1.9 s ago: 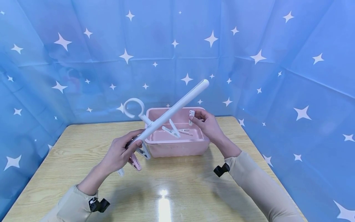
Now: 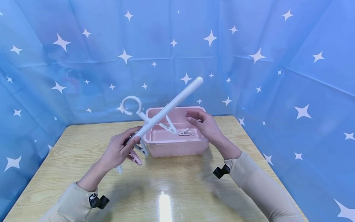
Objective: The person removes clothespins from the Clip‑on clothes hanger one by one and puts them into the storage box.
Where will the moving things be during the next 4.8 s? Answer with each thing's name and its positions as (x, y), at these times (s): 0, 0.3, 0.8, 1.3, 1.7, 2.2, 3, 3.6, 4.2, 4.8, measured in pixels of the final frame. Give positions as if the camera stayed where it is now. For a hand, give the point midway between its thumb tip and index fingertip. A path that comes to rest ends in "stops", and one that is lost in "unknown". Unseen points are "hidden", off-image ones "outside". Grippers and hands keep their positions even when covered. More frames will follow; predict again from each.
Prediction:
pale blue clip-on clothes hanger: (152, 123) (152, 123) (152, 123) (153, 123) (154, 123) (156, 123) (159, 124) stops
white clothespin: (170, 127) (170, 126) (171, 127) (172, 127) (173, 128) (175, 128) (178, 129) (180, 129) stops
white clothespin: (119, 170) (119, 168) (120, 168) (121, 168) (122, 168) (123, 168) (125, 167) stops
left hand: (145, 134) (145, 133) (146, 133) (147, 134) (148, 134) (150, 134) (152, 134) stops
right hand: (191, 115) (189, 115) (187, 117) (185, 119) (184, 120) (183, 120) (182, 121) stops

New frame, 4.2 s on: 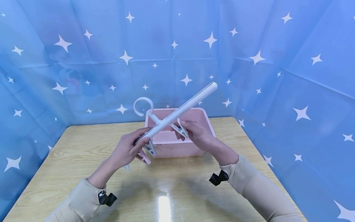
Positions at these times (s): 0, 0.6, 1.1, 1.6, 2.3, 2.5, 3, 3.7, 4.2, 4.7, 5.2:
pale blue clip-on clothes hanger: (161, 125) (160, 124) (159, 126) (156, 126) (155, 126) (155, 126) (155, 126) (153, 125) (150, 123) stops
white clothespin: (181, 130) (181, 128) (180, 126) (175, 121) (176, 120) (177, 119) (177, 119) (179, 117) (180, 117) (182, 116) (184, 117)
white clothespin: (128, 168) (127, 167) (125, 168) (123, 169) (123, 169) (122, 169) (122, 169) (121, 169) (119, 168) stops
left hand: (155, 135) (154, 134) (153, 135) (150, 136) (150, 135) (150, 135) (150, 135) (148, 133) (146, 132) stops
right hand: (181, 127) (181, 124) (182, 124) (179, 124) (179, 122) (179, 121) (179, 119) (181, 118) (183, 119) (187, 120) (188, 121)

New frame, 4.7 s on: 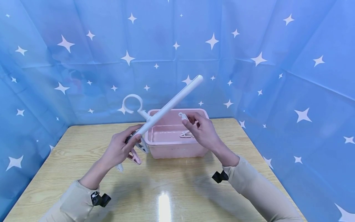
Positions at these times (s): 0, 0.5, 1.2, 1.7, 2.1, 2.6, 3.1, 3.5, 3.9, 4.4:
white clothespin: (184, 117) (186, 118) (187, 119) (188, 120) (189, 121) (190, 122) (188, 133) stops
white clothespin: (120, 167) (119, 166) (118, 166) (118, 166) (117, 166) (116, 165) (115, 166) (113, 166) stops

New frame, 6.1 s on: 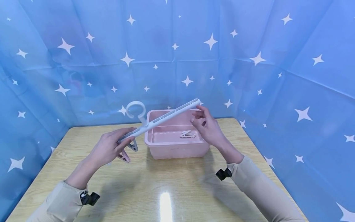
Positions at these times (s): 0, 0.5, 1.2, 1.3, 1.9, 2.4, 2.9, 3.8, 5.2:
pale blue clip-on clothes hanger: (146, 128) (148, 129) (148, 131) (149, 132) (151, 136) (153, 139) (154, 141) (157, 141) (163, 130)
left hand: (140, 135) (141, 137) (141, 139) (141, 139) (144, 142) (145, 144) (146, 145) (147, 144) (141, 135)
right hand: (198, 112) (200, 110) (198, 113) (197, 114) (193, 120) (188, 127) (186, 137) (186, 140) (190, 135)

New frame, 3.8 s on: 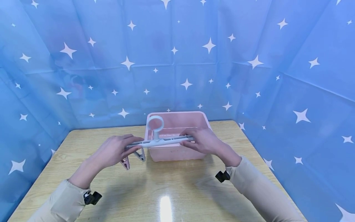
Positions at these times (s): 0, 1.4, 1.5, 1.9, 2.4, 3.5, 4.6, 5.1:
pale blue clip-on clothes hanger: (156, 142) (162, 132) (162, 131) (164, 129) (165, 128) (166, 122) stops
white clothespin: hidden hidden hidden (116, 134) (117, 133) (114, 122) (109, 123) (109, 122)
left hand: (147, 145) (141, 137) (139, 135) (129, 128) (122, 121) (114, 115) stops
right hand: (185, 141) (189, 137) (190, 136) (191, 135) (192, 135) (193, 130) stops

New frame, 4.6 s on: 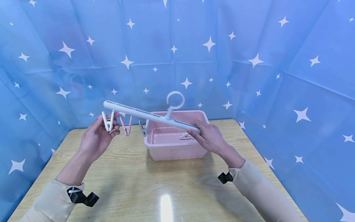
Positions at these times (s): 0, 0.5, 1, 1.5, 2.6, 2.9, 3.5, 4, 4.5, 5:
white clothespin: (108, 123) (108, 122) (110, 121) (110, 119) (110, 117) (110, 114) (123, 115) (134, 120) (142, 125) (150, 127)
left hand: (114, 115) (113, 116) (115, 116) (116, 117) (117, 117) (117, 116) (128, 120) (140, 123) (147, 127) (156, 131)

